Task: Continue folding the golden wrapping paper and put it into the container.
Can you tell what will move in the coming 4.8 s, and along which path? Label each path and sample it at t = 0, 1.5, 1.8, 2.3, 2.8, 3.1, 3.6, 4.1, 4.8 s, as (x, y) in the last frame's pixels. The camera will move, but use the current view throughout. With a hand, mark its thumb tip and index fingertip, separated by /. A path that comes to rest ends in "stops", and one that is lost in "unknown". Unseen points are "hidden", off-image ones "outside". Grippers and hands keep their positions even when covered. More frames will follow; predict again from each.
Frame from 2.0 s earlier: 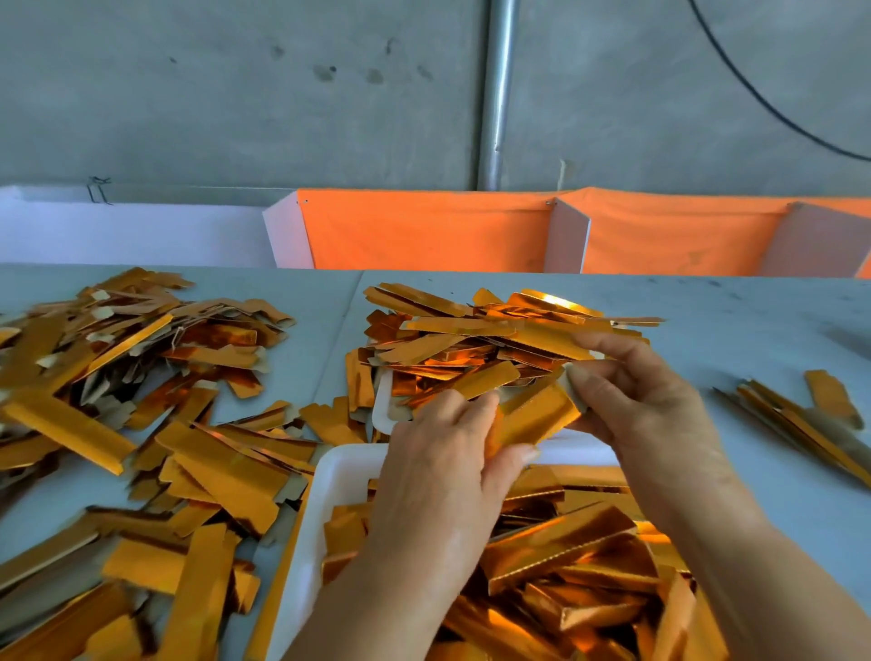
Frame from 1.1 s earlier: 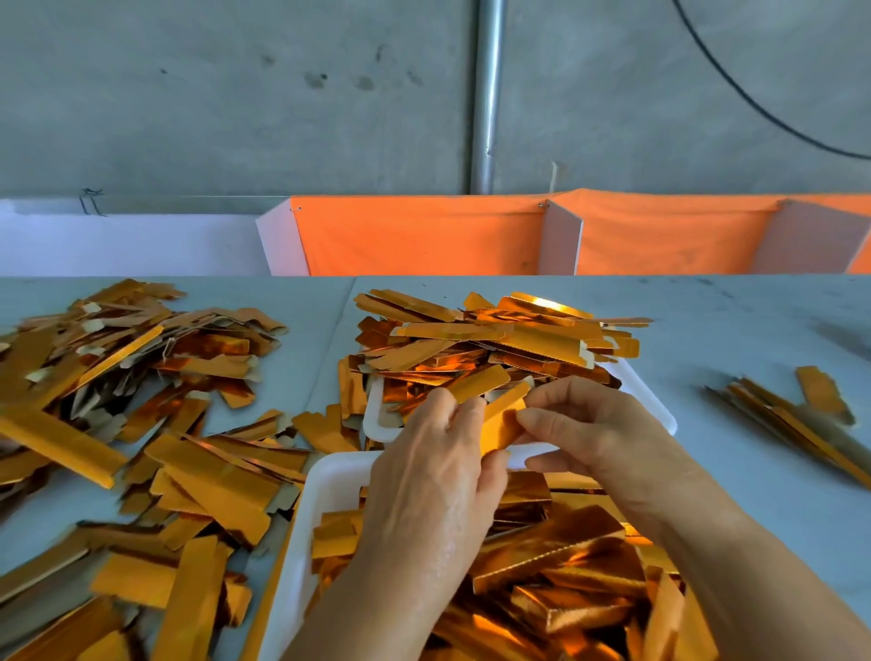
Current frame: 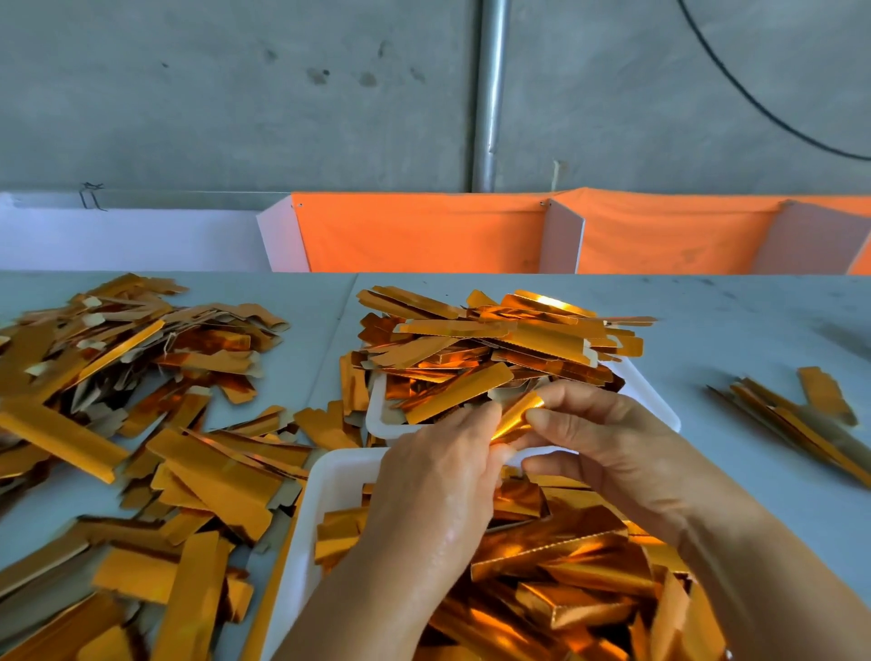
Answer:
golden foil paper box: (509, 420) (515, 443) (508, 424) (520, 440) (513, 455) (502, 437) (505, 448) stops
left hand: (521, 424)/(519, 372) (575, 453)/(547, 384) (534, 445)/(530, 395) (549, 467)/(557, 409) (551, 482)/(548, 417) (537, 465)/(546, 412) (543, 475)/(550, 416) (540, 480)/(544, 417) (547, 484)/(525, 411)
right hand: (533, 416)/(511, 417) (542, 429)/(531, 411) (567, 401)/(544, 402) (567, 405)/(550, 419) (547, 447)/(556, 442) (563, 408)/(547, 412) (531, 454)/(551, 434) (560, 448)/(530, 425) (552, 446)/(542, 425)

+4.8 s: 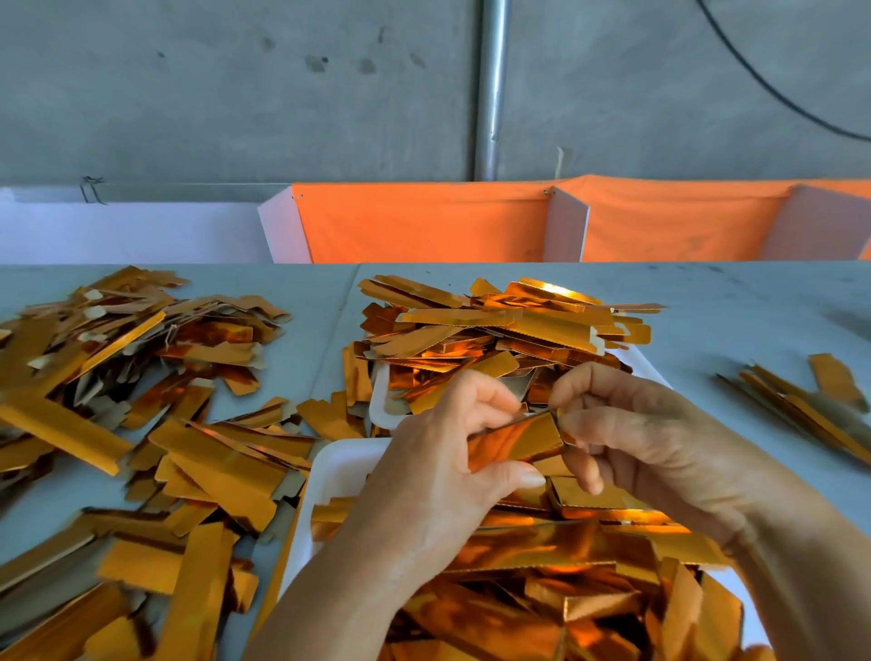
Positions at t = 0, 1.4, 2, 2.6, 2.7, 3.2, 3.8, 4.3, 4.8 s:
golden foil paper box: (514, 442) (520, 440) (521, 438) (528, 434) (539, 445) (501, 385) (520, 427) (514, 410) (511, 419)
left hand: (554, 474)/(531, 399) (563, 466)/(559, 425) (562, 463)/(558, 422) (568, 458)/(572, 393) (573, 469)/(589, 419) (555, 408)/(510, 352) (560, 440)/(555, 412) (557, 447)/(543, 390) (558, 447)/(546, 388)
right hand: (560, 435)/(549, 414) (582, 415)/(546, 411) (583, 424)/(542, 416) (568, 361)/(508, 405) (549, 385)/(491, 416) (501, 440)/(498, 386) (560, 383)/(530, 377) (565, 391)/(539, 380) (563, 412)/(553, 400)

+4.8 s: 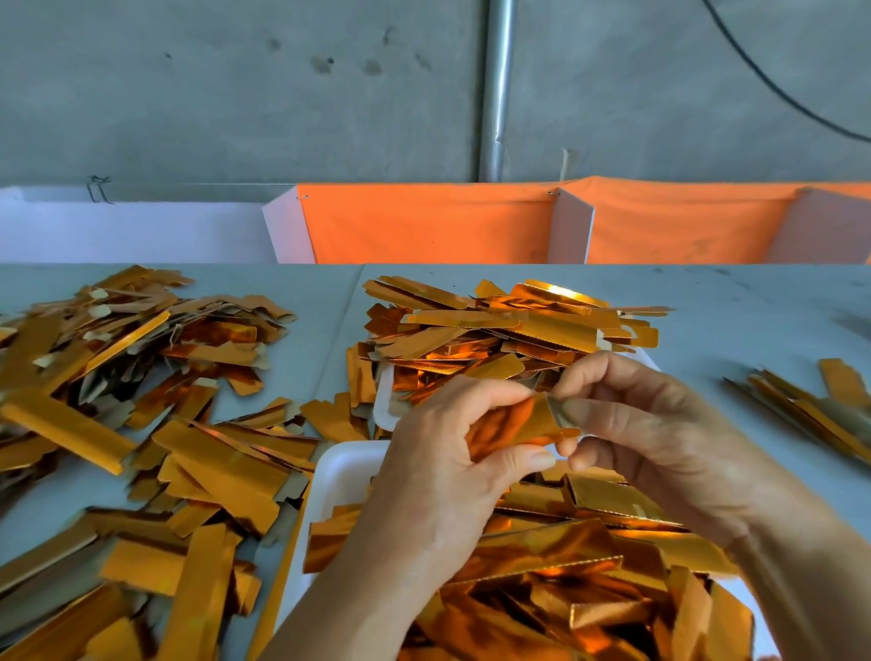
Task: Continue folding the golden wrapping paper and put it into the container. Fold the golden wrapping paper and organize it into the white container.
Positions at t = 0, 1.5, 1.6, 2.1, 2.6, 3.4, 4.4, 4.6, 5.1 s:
golden foil paper box: (519, 424) (520, 438) (521, 439) (518, 441) (516, 441) (510, 466) (486, 467) hidden hidden
golden foil paper box: (486, 371) (486, 371) (486, 371) (486, 371) (486, 371) (486, 371) (488, 360) (506, 379) (547, 425)
left hand: (566, 452)/(554, 392) (556, 464)/(553, 400) (558, 467)/(557, 400) (553, 469)/(539, 425) (563, 472)/(547, 428) (549, 493)/(531, 444) (481, 391)/(483, 357) (514, 430)/(494, 348) (589, 462)/(541, 394)
right hand: (571, 417)/(562, 405) (550, 441)/(543, 422) (556, 440)/(545, 421) (553, 441)/(541, 414) (550, 419)/(546, 412) (533, 451)/(532, 454) (524, 343)/(517, 353) (520, 397)/(541, 410) (586, 394)/(558, 398)

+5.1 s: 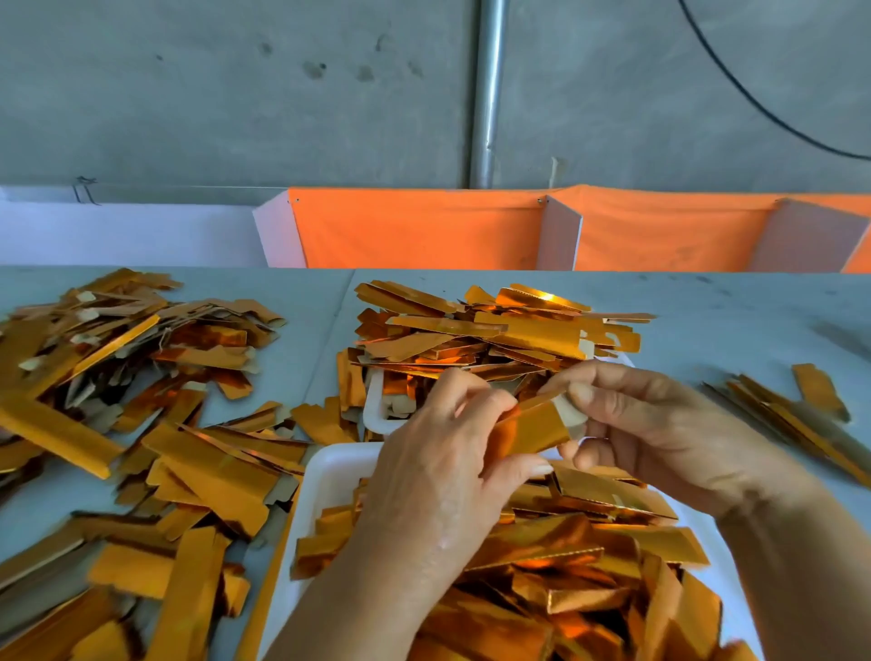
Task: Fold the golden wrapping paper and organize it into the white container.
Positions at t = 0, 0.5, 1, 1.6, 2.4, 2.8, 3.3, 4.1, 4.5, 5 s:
golden foil paper box: (527, 427) (505, 411) (510, 421) (527, 410) (527, 412) (514, 425) (507, 418) (499, 433) (504, 435) (503, 440)
left hand: (569, 462)/(525, 398) (541, 427)/(508, 352) (551, 439)/(518, 379) (576, 454)/(538, 343) (546, 427)/(543, 387) (532, 421)/(532, 363) (540, 433)/(531, 369) (534, 447)/(530, 400) (536, 458)/(534, 404) (535, 460)/(532, 406)
right hand: (566, 397)/(540, 402) (545, 415)/(525, 405) (531, 425)/(512, 421) (560, 412)/(530, 397) (548, 428)/(530, 415) (529, 432)/(519, 426) (550, 394)/(535, 386) (554, 435)/(544, 415) (554, 405)/(531, 402) (531, 442)/(528, 417)

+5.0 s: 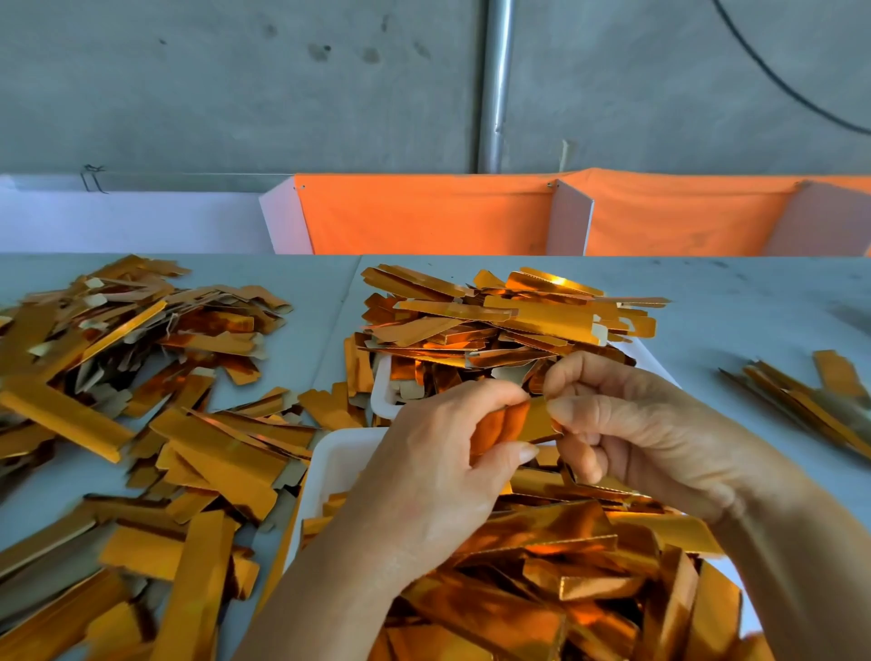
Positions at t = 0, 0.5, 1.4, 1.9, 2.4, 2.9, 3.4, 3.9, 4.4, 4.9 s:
golden foil paper box: (516, 424) (515, 422) (525, 428) (521, 425) (523, 418) (520, 416) (559, 429) (511, 359) (527, 400) (502, 401)
left hand: (548, 445)/(545, 389) (545, 444)/(544, 381) (550, 439)/(552, 384) (549, 439)/(553, 386) (555, 439)/(562, 391) (554, 433)/(551, 367) (545, 444)/(583, 407) (492, 389)/(511, 334) (566, 440)/(550, 364) (542, 431)/(526, 382)
right hand: (545, 426)/(541, 401) (559, 420)/(543, 395) (542, 425)/(542, 405) (554, 427)/(545, 402) (589, 396)/(557, 388) (577, 398)/(545, 378) (576, 406)/(505, 388) (518, 412)/(519, 355) (574, 373)/(555, 362) (567, 399)/(552, 380)

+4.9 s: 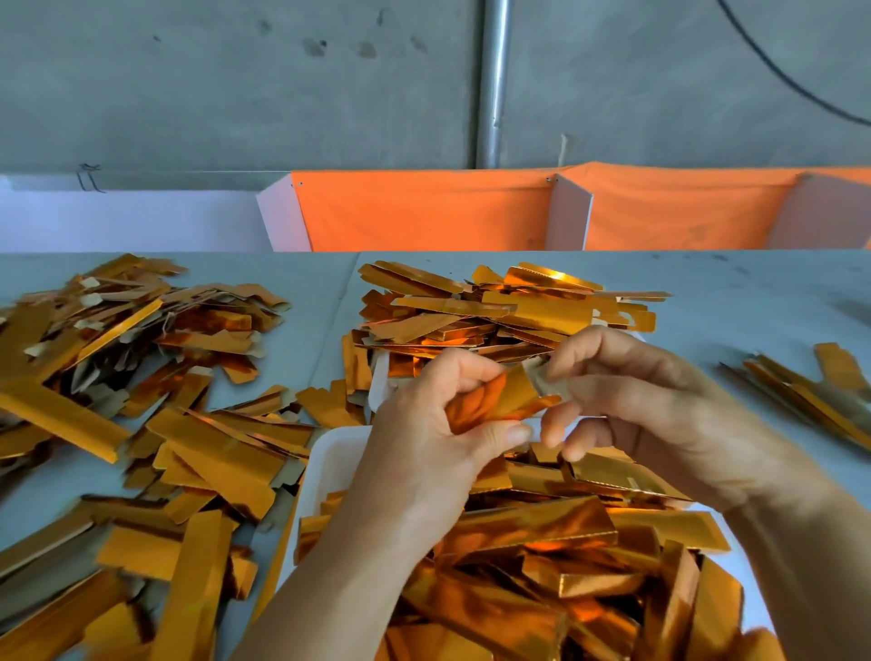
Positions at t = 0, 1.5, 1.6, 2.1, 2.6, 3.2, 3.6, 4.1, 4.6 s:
golden foil paper box: (501, 398) (506, 400) (506, 399) (512, 411) (505, 409) (510, 415) (511, 416) (517, 412) (517, 408)
left hand: (541, 427)/(525, 378) (545, 429)/(538, 375) (543, 431)/(538, 378) (542, 438)/(539, 380) (536, 437)/(534, 381) (545, 443)/(537, 382) (538, 441)/(536, 382) (551, 444)/(546, 365) (556, 434)/(568, 358)
right hand: (566, 395)/(551, 376) (574, 385)/(554, 372) (580, 408)/(553, 375) (547, 421)/(552, 406) (560, 403)/(536, 386) (552, 419)/(542, 392) (539, 419)/(537, 391) (563, 385)/(544, 377) (577, 382)/(554, 381)

